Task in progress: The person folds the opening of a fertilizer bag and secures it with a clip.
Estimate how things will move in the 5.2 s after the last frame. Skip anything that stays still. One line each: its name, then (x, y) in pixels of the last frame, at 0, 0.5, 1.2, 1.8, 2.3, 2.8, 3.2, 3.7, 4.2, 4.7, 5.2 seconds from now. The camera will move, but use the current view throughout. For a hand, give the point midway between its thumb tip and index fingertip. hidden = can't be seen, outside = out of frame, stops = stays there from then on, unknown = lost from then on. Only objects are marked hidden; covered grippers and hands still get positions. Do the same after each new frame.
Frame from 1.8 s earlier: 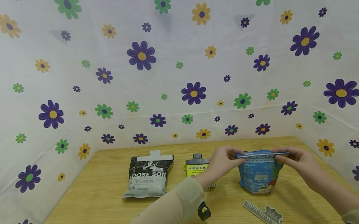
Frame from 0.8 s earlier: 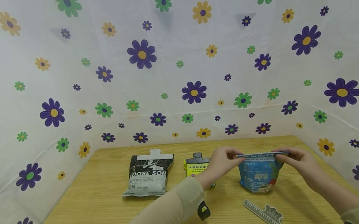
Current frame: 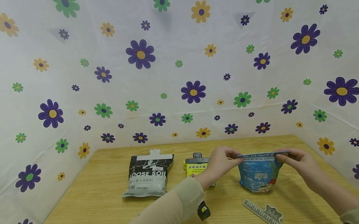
right hand: (262, 153) (262, 154) (264, 156) (266, 157) (267, 158) (268, 159) (269, 160) (269, 160) (269, 162) (270, 163) (271, 166)

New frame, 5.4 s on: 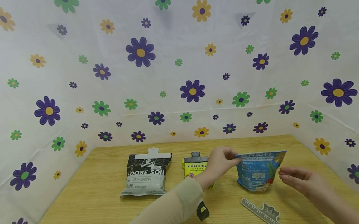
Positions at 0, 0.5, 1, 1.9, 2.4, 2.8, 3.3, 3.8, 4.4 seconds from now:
right hand: (268, 168) (265, 175) (263, 182) (259, 192) (258, 194) (258, 195) (257, 199) (256, 201) (256, 202)

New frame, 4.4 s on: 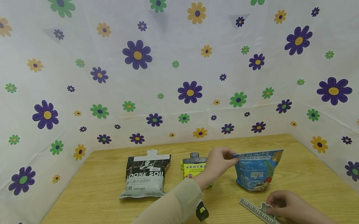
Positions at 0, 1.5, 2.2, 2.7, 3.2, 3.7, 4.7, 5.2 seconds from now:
long piano-pattern clip: (263, 213) (265, 210) (269, 208) (270, 206) (271, 201) (271, 196) (270, 187) (269, 183)
right hand: (255, 202) (255, 195) (255, 193) (254, 188) (254, 183) (254, 179) (254, 171) (253, 168)

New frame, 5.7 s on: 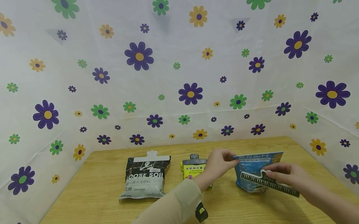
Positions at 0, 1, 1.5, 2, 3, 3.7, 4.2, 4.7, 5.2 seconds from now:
long piano-pattern clip: (269, 181) (269, 172) (268, 169) (267, 164) (264, 154) (263, 154) (262, 153) (262, 155) (260, 156)
right hand: (254, 166) (254, 157) (254, 156) (254, 151) (252, 143) (253, 146) (256, 147) (255, 148) (253, 149)

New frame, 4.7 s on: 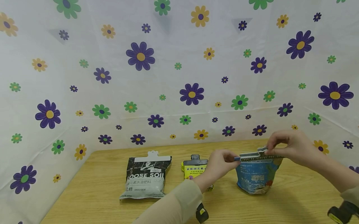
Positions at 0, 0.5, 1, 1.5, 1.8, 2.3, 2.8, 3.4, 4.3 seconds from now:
right hand: (256, 149) (254, 150) (252, 150) (251, 149) (249, 147) (251, 150) (255, 152) (261, 153) (262, 157)

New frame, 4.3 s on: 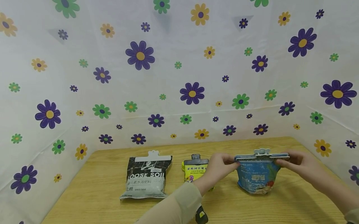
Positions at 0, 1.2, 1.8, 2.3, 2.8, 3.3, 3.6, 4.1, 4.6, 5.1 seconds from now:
long piano-pattern clip: (262, 156) (262, 157) (262, 157) (262, 156) (262, 155) (261, 153) (260, 152) (256, 151) (256, 148) (254, 146)

